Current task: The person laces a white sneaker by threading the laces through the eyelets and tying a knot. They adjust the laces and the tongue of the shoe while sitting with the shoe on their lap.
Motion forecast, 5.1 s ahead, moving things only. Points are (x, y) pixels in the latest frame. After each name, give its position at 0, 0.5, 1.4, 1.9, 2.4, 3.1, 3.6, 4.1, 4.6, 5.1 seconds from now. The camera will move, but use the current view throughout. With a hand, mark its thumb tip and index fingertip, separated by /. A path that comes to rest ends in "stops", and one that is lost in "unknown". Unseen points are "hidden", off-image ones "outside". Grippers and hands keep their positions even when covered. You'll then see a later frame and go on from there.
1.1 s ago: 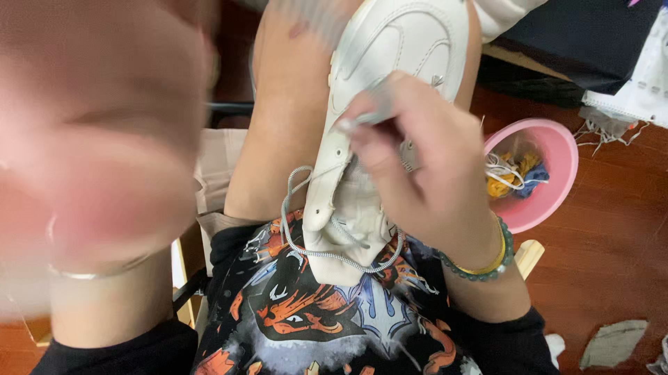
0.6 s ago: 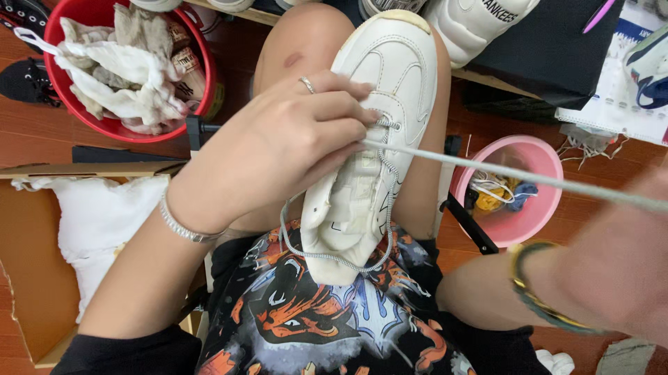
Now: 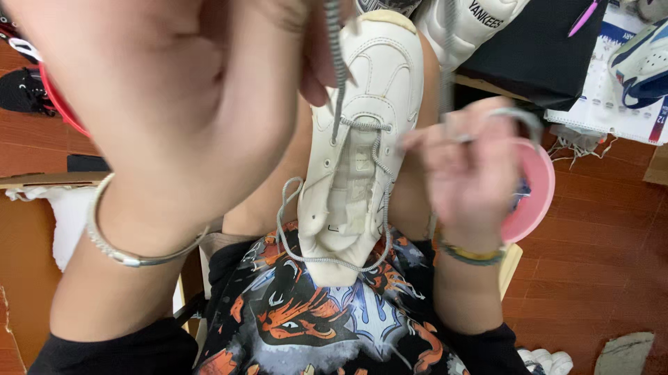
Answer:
white sneaker: (360, 151) (360, 151) (360, 151) (360, 151) (385, 127) (380, 123) (387, 147) (378, 200) (371, 225) (371, 238)
grey striped shoelace: (339, 94) (403, 154) (311, 71) (356, 64) (360, 98) (350, 107) (356, 101) (351, 89) (312, 63) (297, 70)
left hand: (308, 63)/(299, 67) (347, 111)/(342, 115) (215, 34)/(216, 58) outside/(190, 5) (352, 178)/(361, 155) (363, 170)/(378, 138) (372, 174)/(381, 145) (372, 180)/(380, 166) (371, 176)/(372, 163) (371, 172)/(370, 160)
right hand: (488, 123)/(471, 142) (383, 266)/(379, 269) (492, 139)/(509, 109) (474, 149)/(464, 141) (419, 145)/(408, 138) (402, 136)/(420, 131) (389, 146)/(399, 132) (394, 161)/(402, 159) (377, 194)/(422, 142) (370, 229)/(437, 160)

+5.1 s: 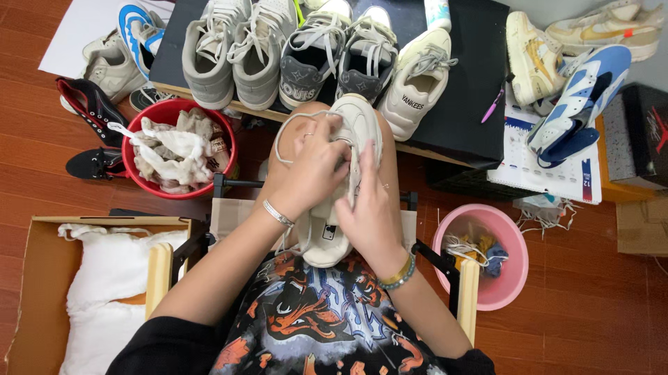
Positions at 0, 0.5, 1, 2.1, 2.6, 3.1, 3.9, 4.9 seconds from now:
white sneaker: (342, 179) (347, 175) (340, 173) (329, 170) (330, 169) (343, 170) (334, 161) (334, 154)
grey striped shoelace: (303, 116) (303, 116) (317, 146) (339, 236) (347, 250) (343, 263) (333, 177) (327, 150)
left hand: (347, 169)/(345, 160) (347, 163)/(345, 153) (323, 204)/(323, 194) (324, 242)/(328, 226) (353, 319)/(345, 304) (321, 228)/(332, 183) (311, 188)/(319, 157) (323, 150)/(317, 134)
right hand: (345, 195)/(374, 136) (358, 184)/(385, 140) (355, 189)/(361, 150) (364, 259)/(352, 252) (336, 212)/(328, 200) (337, 236)/(332, 228) (354, 214)/(333, 201) (345, 161)/(362, 129)

